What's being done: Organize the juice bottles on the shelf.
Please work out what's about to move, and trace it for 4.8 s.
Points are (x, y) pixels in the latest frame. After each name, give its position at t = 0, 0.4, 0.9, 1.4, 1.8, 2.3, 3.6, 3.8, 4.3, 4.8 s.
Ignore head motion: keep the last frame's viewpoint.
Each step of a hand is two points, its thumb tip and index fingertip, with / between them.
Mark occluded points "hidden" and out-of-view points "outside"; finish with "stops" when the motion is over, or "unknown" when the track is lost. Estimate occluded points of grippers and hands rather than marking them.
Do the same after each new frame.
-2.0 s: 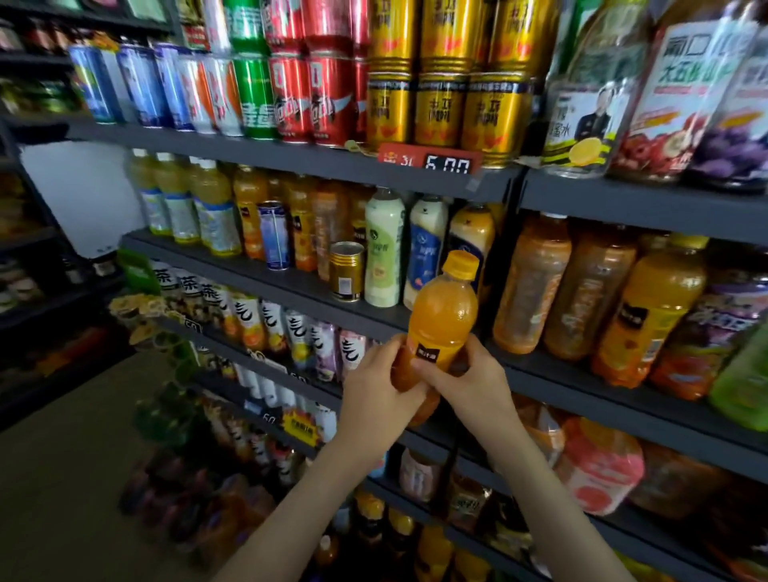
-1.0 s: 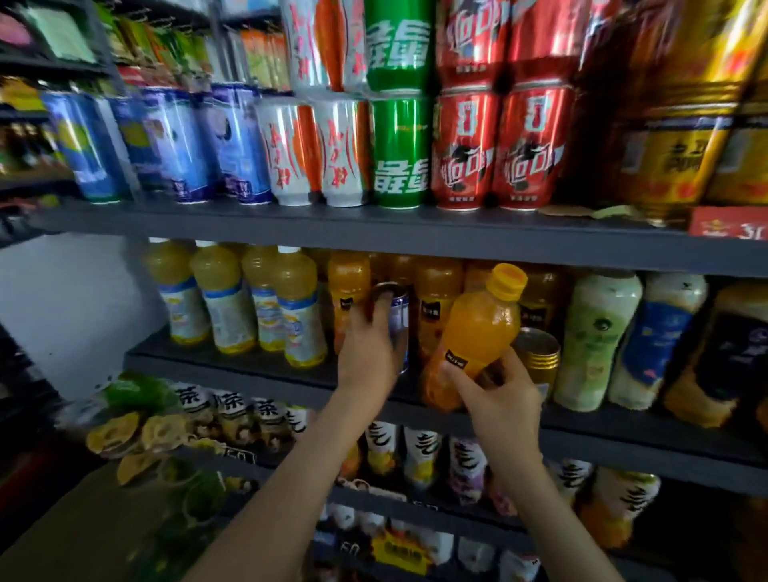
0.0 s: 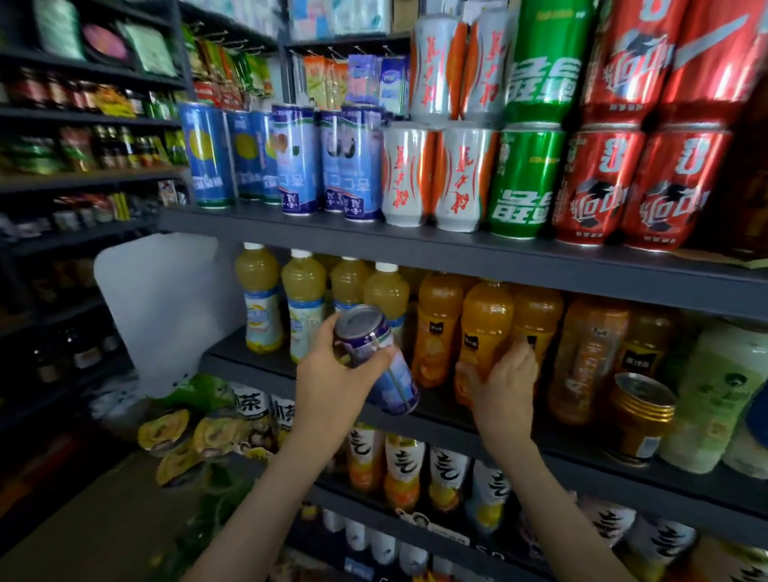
blue and purple drink can: (378, 360) (289, 290) (261, 191) (322, 166) (333, 161) (340, 176) stops
gold Red Bull can: (637, 419) (637, 419) (637, 419) (637, 419) (637, 419) (637, 419) (637, 419) (627, 412) (677, 360) (692, 223)
left hand: (389, 348)/(355, 311) (287, 289)/(260, 239) (201, 213)/(198, 194) (253, 190)/(252, 172) (283, 193)/(279, 175) (267, 265)/(271, 248) (567, 428)/(567, 392) (614, 449)/(605, 393) (694, 414)/(663, 322) (716, 253)/(656, 157)
right hand: (459, 366)/(515, 337) (257, 327)/(283, 275) (221, 190)/(247, 182) (279, 167)/(329, 162) (288, 181)/(342, 145) (309, 249)/(326, 224) (603, 423)/(655, 397) (602, 418)/(646, 403) (678, 367)/outside (736, 267)/(741, 198)

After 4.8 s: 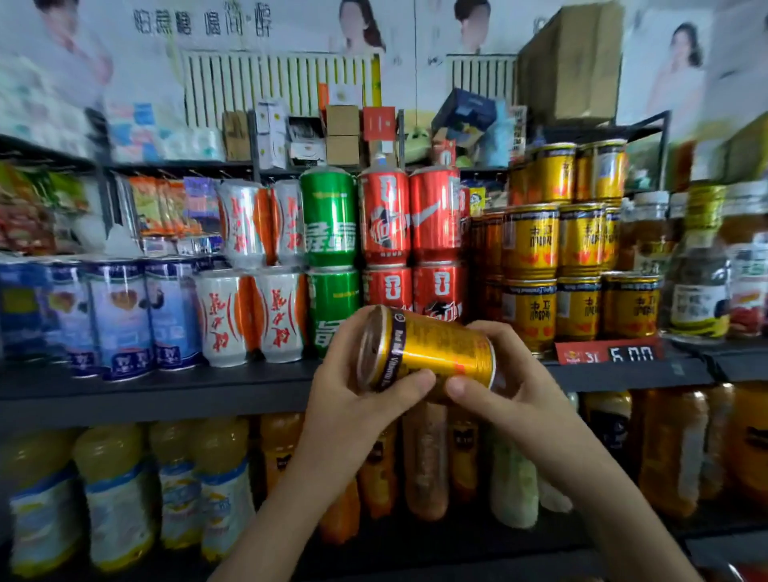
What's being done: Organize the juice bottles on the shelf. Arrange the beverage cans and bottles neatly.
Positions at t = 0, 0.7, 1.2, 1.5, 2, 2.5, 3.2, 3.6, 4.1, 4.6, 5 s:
gold Red Bull can: (430, 354) (707, 235) (636, 239) (629, 240) stops
clear lemon honey water bottle: (698, 282) (698, 282) (698, 282) (698, 282) (696, 279) outside outside outside outside outside outside
left hand: (441, 382)/(397, 307) (593, 266)/(552, 223) (574, 268)/(530, 214) (607, 279)/(574, 228) (691, 322)/(671, 289) outside outside outside outside outside outside
right hand: (451, 393)/(452, 332) (680, 247)/(689, 243) (630, 242)/(623, 239) (647, 259)/(683, 228) (672, 297)/(726, 279) outside outside outside outside outside outside

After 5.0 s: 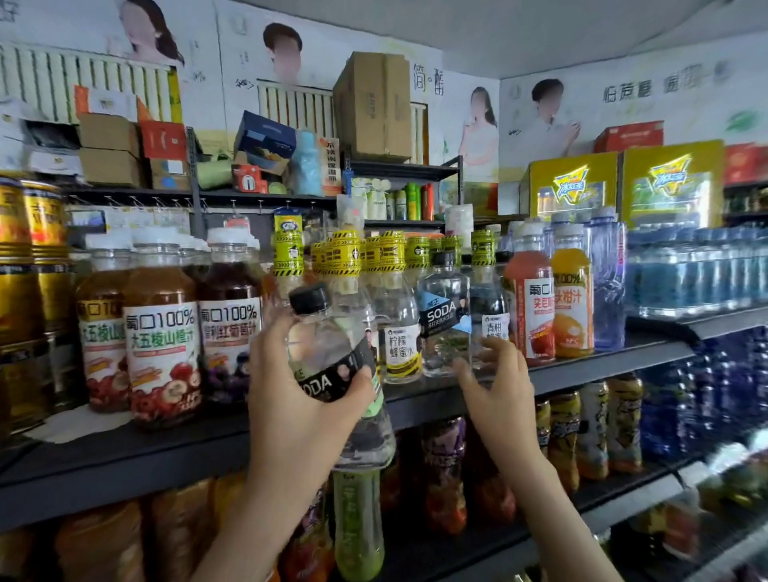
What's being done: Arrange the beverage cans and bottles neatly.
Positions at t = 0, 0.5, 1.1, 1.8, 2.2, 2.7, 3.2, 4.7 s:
soda bottle with black and green label: (338, 378) (511, 341) (626, 320) (701, 317) (632, 310) (566, 301) stops
orange juice bottle with white cap: (572, 294) (572, 294) (572, 294) (572, 282) (611, 285) (577, 295) (576, 299) (407, 338)
left hand: (370, 365)/(303, 303) (553, 333)/(495, 278) (577, 326)/(550, 305) (596, 312)/(549, 301) (643, 320)/(603, 306) (606, 330)/(566, 311) (590, 350)/(542, 323) (388, 358)/(351, 316)
right hand: (453, 357)/(472, 337) (513, 368)/(514, 344) (619, 332)/(621, 320) (704, 327)/(693, 315) (644, 324)/(631, 301) (574, 318)/(591, 288) (587, 340)/(586, 304) (392, 371)/(384, 336)

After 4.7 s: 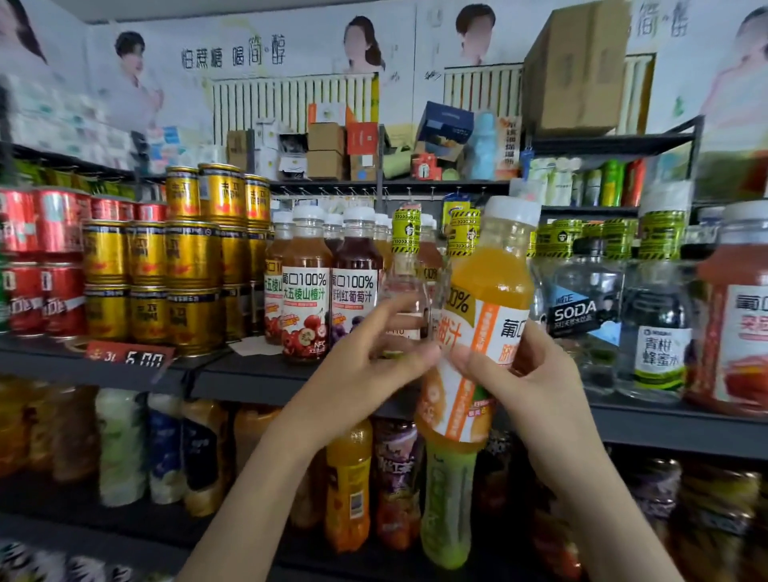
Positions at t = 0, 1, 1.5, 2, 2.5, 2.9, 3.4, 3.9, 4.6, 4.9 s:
orange juice bottle with white cap: (480, 326) (555, 333) (478, 330) (405, 300) (380, 300) (316, 291) (333, 286) (286, 277) stops
purple grape juice bottle: (358, 278) (363, 256) (359, 293) (356, 286) (276, 262) (182, 273) (202, 296) (202, 298) (354, 315) (349, 304)
red hawthorn juice bottle: (307, 286) (307, 286) (307, 286) (307, 286) (307, 286) (307, 286) (307, 286) (307, 286) (306, 283) (284, 284)
left hand: (456, 343)/(437, 296) (375, 268)/(347, 241) (381, 265)/(347, 244) (376, 266)/(337, 230) (286, 245)/(247, 200) (190, 248)/(155, 207) (211, 268)/(179, 231) (219, 272)/(188, 226) (321, 318)/(297, 292) (299, 316)/(272, 293)
right hand: (457, 358)/(468, 323) (527, 360)/(535, 325) (449, 353)/(469, 322) (386, 312)/(415, 297) (361, 317)/(397, 296) (293, 309)/(353, 283) (344, 317)/(367, 272) (199, 323)/(256, 270) (319, 325)/(340, 316) (313, 316)/(336, 305)

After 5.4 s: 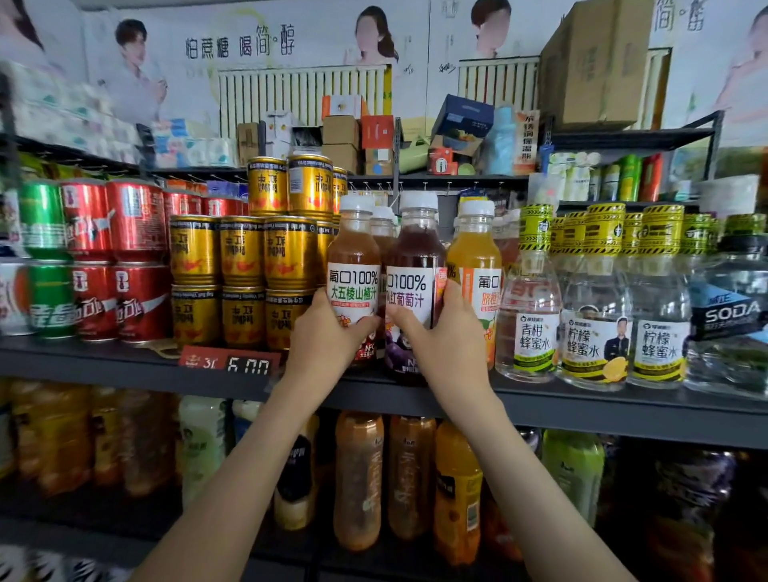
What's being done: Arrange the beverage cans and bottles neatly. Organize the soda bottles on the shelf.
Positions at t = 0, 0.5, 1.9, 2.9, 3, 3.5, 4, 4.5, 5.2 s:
clear green citrus honey water bottle: (530, 306) (530, 306) outside outside outside (754, 317) (732, 317) (739, 317) (739, 317)
soda bottle with black and blue label: (732, 316) (732, 316) hidden outside outside (707, 314) (714, 328) (729, 332) (748, 329)
left hand: (376, 315)/(340, 291) (389, 318)/(341, 276) (704, 328)/(674, 293) outside outside (766, 304)/(678, 227) outside/(672, 241) outside/(686, 246) outside/(700, 237)
right hand: (391, 303)/(427, 289) (450, 307)/(473, 270) outside outside outside (736, 290)/outside (706, 342)/outside outside outside

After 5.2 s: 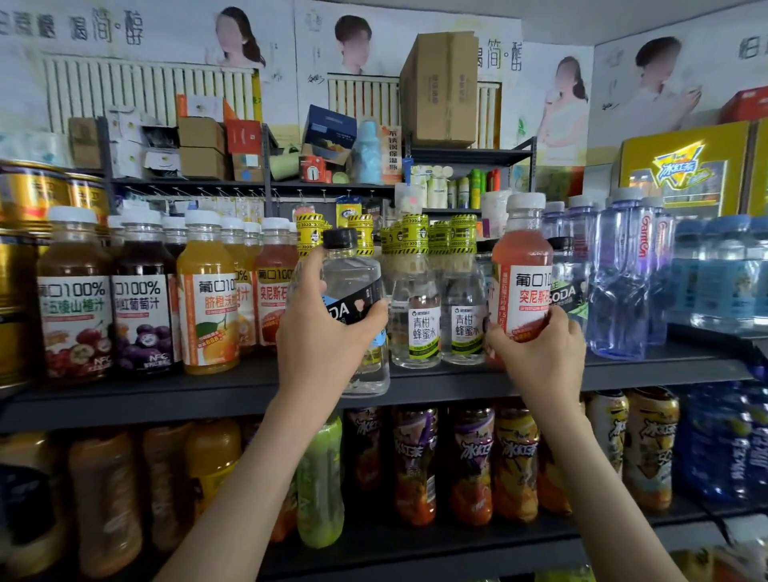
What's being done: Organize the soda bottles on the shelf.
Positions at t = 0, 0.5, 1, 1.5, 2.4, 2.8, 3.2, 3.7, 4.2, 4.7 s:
soda bottle with black and blue label: (354, 312) (171, 325) (81, 343) (130, 360) (519, 310) (514, 299) (516, 299) (516, 299) hidden hidden
pink pomegranate juice bottle: (521, 282) (295, 284) (247, 291) (243, 290) (262, 295) (262, 295) (262, 295) hidden hidden hidden
left hand: (388, 297)/(324, 241) (217, 305)/(132, 241) (130, 326)/(43, 261) (177, 342)/(98, 278) (510, 317)/(466, 267) (500, 341)/(490, 294) (503, 349)/(489, 304) (728, 353)/(728, 321) outside outside
right hand: (493, 325)/(533, 313) (265, 342)/(302, 314) (214, 342)/(279, 318) (243, 345)/(273, 302) (509, 339)/(536, 297) (510, 326)/(537, 288) (521, 327)/(540, 288) (733, 351)/(738, 337) outside outside

